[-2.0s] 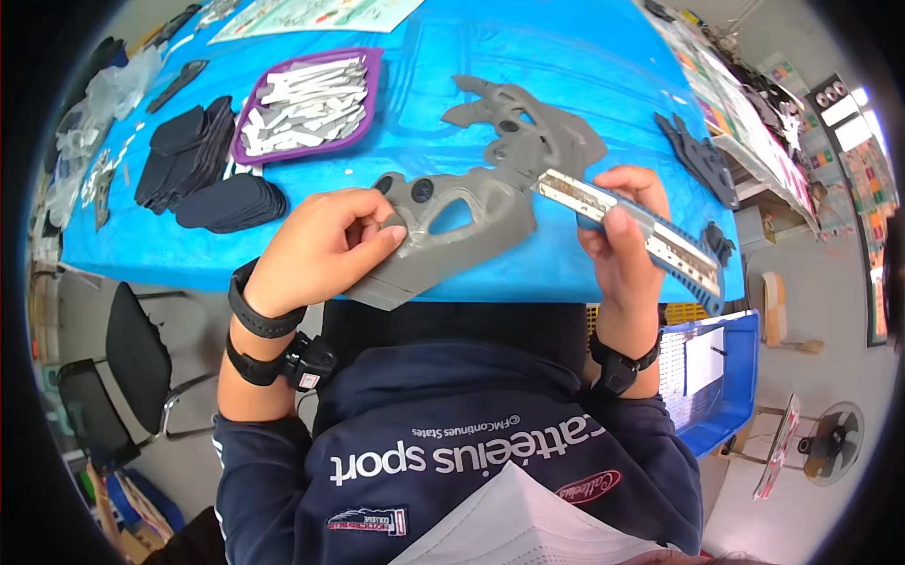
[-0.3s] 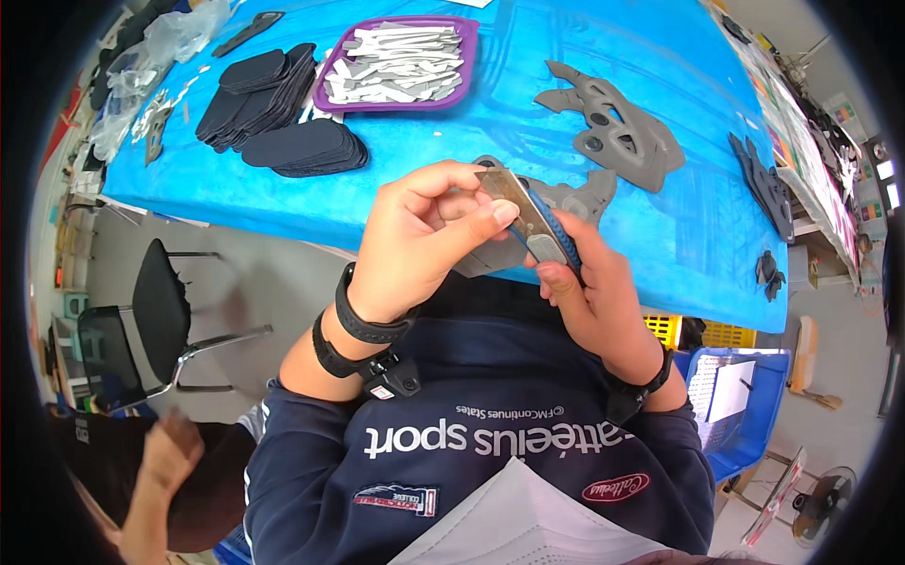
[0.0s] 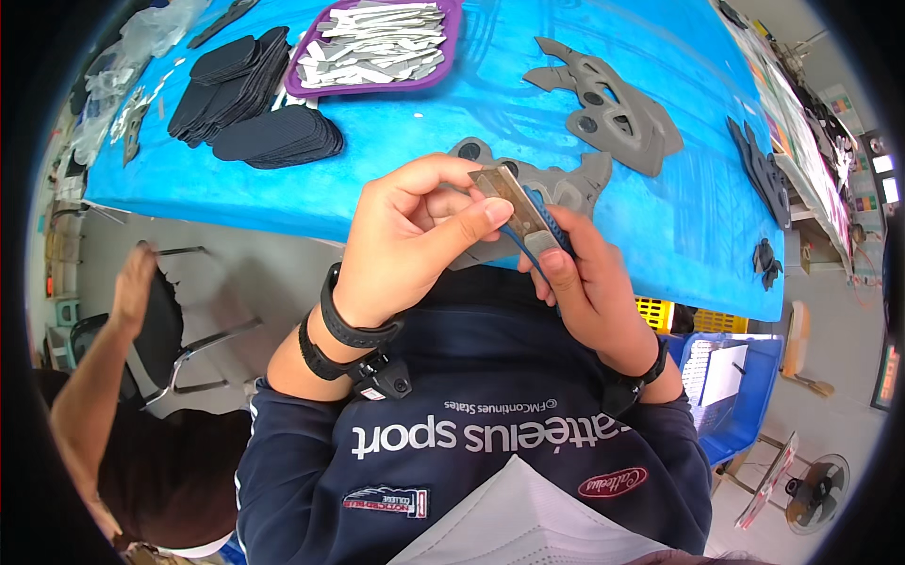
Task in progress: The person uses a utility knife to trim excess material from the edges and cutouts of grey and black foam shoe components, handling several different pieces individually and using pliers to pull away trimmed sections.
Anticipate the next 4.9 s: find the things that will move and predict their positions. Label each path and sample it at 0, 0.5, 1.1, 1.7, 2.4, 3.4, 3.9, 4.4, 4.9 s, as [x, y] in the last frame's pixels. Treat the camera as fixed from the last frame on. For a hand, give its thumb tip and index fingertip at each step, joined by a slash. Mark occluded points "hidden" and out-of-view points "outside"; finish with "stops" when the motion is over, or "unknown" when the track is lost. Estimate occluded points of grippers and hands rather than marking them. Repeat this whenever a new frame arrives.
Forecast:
grey and black shoe upper panel: [544, 188] [544, 188] [505, 216] [525, 188] [533, 227] [538, 194] [541, 195] [537, 189] [546, 190]
blue utility knife: [529, 226] [552, 234] [635, 167] [553, 250] [570, 221] [544, 230] [547, 218] stops
left hand: [491, 214]/[488, 185] [513, 237]/[511, 209] [467, 199]/[471, 172] [475, 221]/[468, 188] [494, 216]/[476, 175] [474, 191]/[462, 177] [479, 192]/[464, 176] [484, 192]/[444, 207] [485, 186]/[444, 200]
right hand: [530, 257]/[525, 215] [546, 266]/[545, 231] [638, 184]/[639, 142] [579, 288]/[555, 232] [581, 229]/[553, 198] [567, 274]/[547, 224] [557, 269]/[534, 217] [550, 262]/[530, 212] [546, 259]/[528, 204]

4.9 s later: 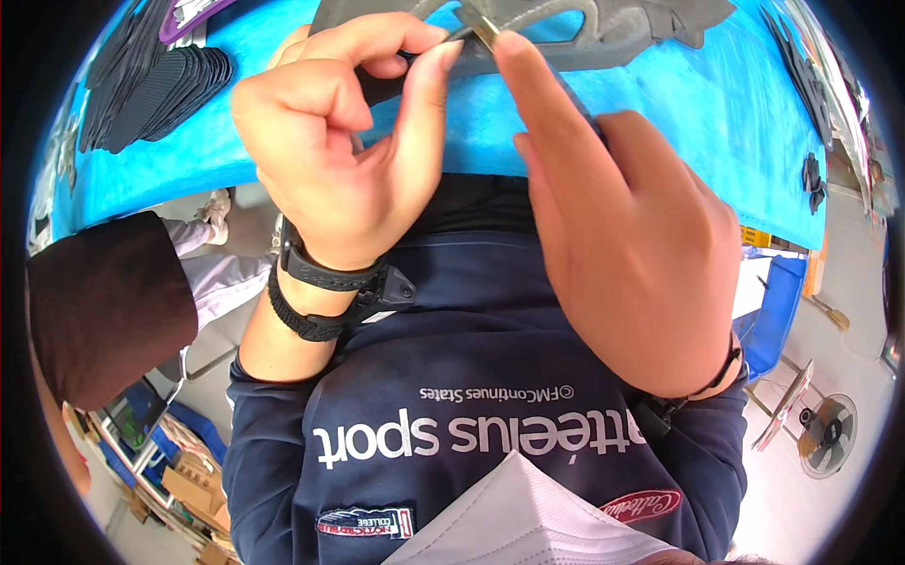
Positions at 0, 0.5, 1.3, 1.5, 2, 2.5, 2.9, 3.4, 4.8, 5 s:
grey and black shoe upper panel: [540, 35] [535, 34] [523, 26] [516, 18] outside [529, 6] [502, 3] [506, 7] [515, 11] [514, 10]
blue utility knife: [554, 85] [557, 97] [563, 97] [556, 109] [709, 162] [653, 169] [575, 121] [571, 100] [867, 325] [872, 290]
left hand: [429, 57]/[337, 91] [430, 53]/[335, 74] [395, 21]/[377, 4] [388, 17]/outside [316, 7]/outside [368, 27]/outside [440, 87]/[418, 26] [434, 95]/[431, 56] [443, 81]/[416, 63] [447, 85]/[418, 69]
right hand: [554, 164]/[510, 70] [562, 171]/[509, 78] [570, 183]/[526, 89] [591, 196]/[552, 102] [661, 210]/[737, 101] [629, 203]/[666, 94] [593, 191]/[552, 79] [574, 164]/[522, 64] unknown

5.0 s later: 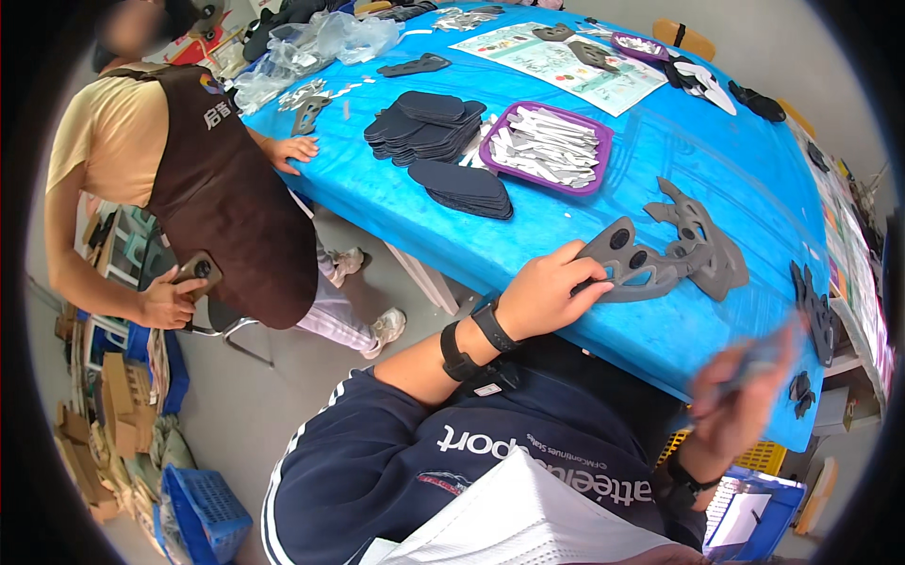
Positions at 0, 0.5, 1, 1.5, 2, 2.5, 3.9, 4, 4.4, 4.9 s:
grey and black shoe upper panel: [639, 271] [636, 272] [634, 271] [633, 277] [630, 279] [632, 280] [629, 301] [638, 267] [623, 270] [626, 279]
blue utility knife: [752, 364] [598, 342] [622, 324] [639, 310] [642, 315] [637, 319] [776, 340] [776, 340] [770, 337] [766, 338]
left hand: [606, 290]/[599, 279] [605, 290]/[598, 280] [603, 286]/[597, 277] [594, 285]/[593, 275] [592, 282]/[590, 272] [593, 281]/[595, 273] [581, 306]/[607, 287] [582, 280]/[609, 253] [596, 313]/[624, 283] [595, 337]/[620, 315]
right hand: [759, 404]/[774, 328] [596, 366]/[597, 299] unknown

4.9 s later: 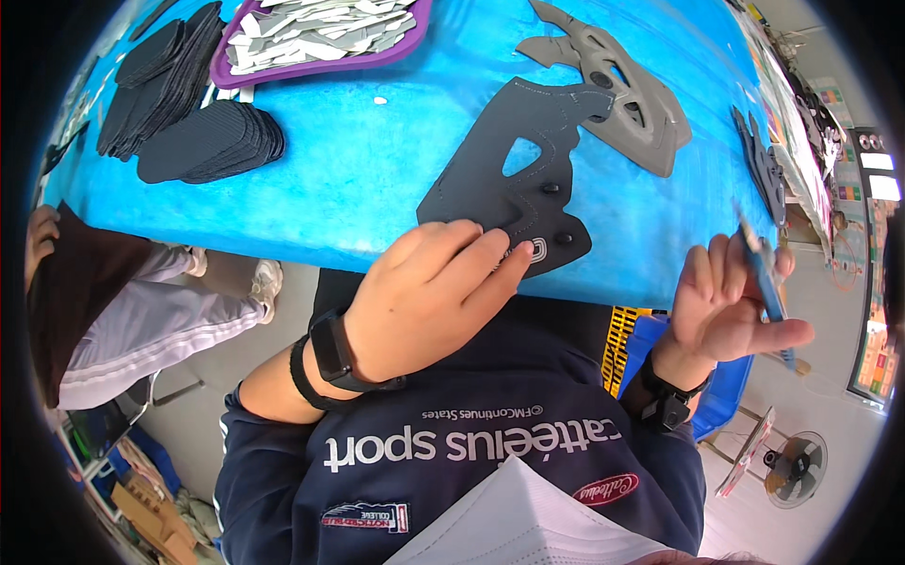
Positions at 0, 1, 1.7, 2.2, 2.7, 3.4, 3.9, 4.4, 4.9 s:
blue utility knife: [764, 275] [595, 240] [596, 237] [596, 237] [590, 232] [590, 240] [589, 243] [590, 250] [772, 310]
left hand: [489, 286]/[520, 249] [505, 282]/[503, 240] [503, 288]/[500, 242] [502, 301]/[508, 243] [502, 299]/[508, 241] [498, 300]/[506, 241] [495, 299]/[507, 240] [495, 296]/[507, 239] [463, 262]/[485, 225]
right hand: [796, 349]/[777, 250] [580, 284]/[590, 224] [579, 286]/[584, 225] [577, 284]/[584, 222] [565, 277]/[571, 217] [563, 272]/[559, 219] [559, 276]/[559, 222] [562, 283]/[565, 230] [795, 386]/[819, 322]

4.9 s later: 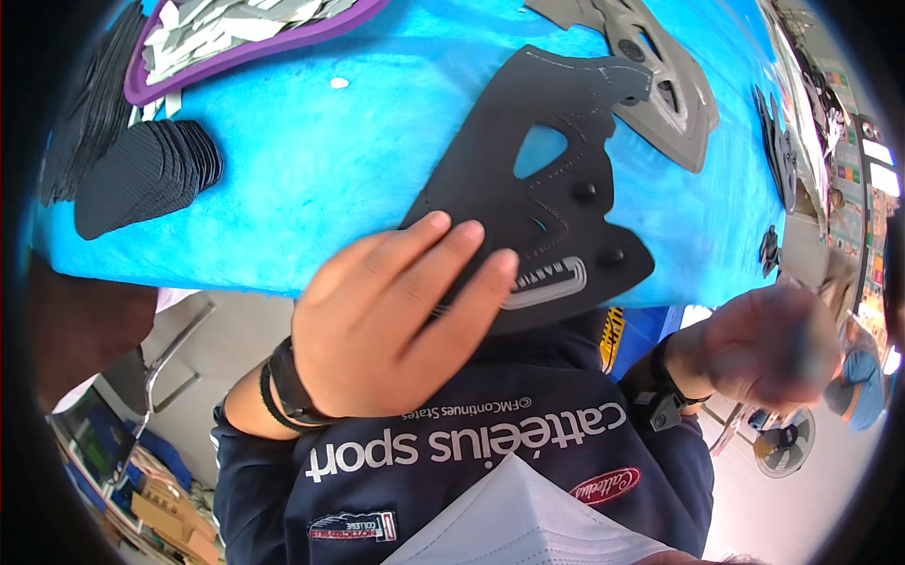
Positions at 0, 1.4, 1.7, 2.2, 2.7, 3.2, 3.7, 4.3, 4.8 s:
grey and black shoe upper panel: [530, 186] [674, 300] [684, 330] [709, 417] [694, 421] [688, 376] [598, 154] [582, 225] [590, 246]
blue utility knife: [792, 346] [760, 326] [749, 417] [744, 458] [749, 433] [751, 396] [817, 317] [624, 380] [621, 386]
left hand: [462, 297]/[491, 257] [271, 325]/[253, 259] [589, 517]/outside [564, 465]/[584, 514] [543, 484]/[549, 502] [551, 455]/[541, 453] [442, 272]/[411, 257] [482, 263]/[482, 272] unknown
right hand: [799, 428]/[833, 374] [769, 344]/[787, 247] [686, 391]/[794, 354] [674, 437]/[776, 418] [704, 402]/[808, 367] [697, 372]/[801, 329] [811, 382]/[830, 296] [606, 395]/[621, 353] [597, 393]/[623, 362]

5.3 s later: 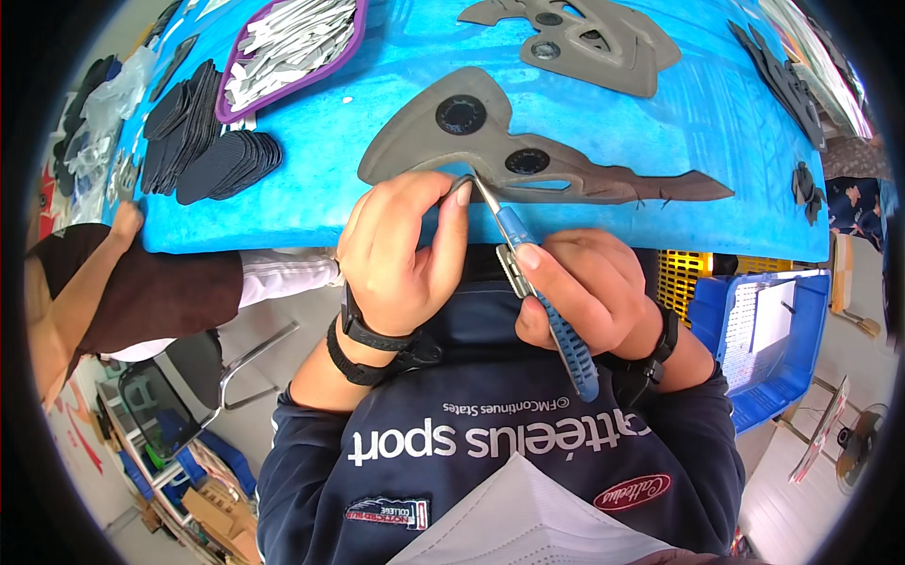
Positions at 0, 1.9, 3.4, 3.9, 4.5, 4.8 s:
grey and black shoe upper panel: [526, 172] [519, 149] [474, 328] [474, 331] [457, 366] [449, 400]
blue utility knife: [534, 280] [635, 317] [611, 240] [616, 231] [591, 296] [591, 329]
left hand: [453, 192]/[444, 181] [450, 178]/[438, 170] [450, 320]/[450, 294] [446, 319]/[459, 186] [429, 349]/[445, 242] [444, 372]/[467, 275]
right hand: [522, 286]/[514, 249] [637, 376]/[653, 306] [508, 317]/[563, 196] [471, 301]/[564, 177] [452, 376]/[502, 220] [447, 396]/[519, 311]

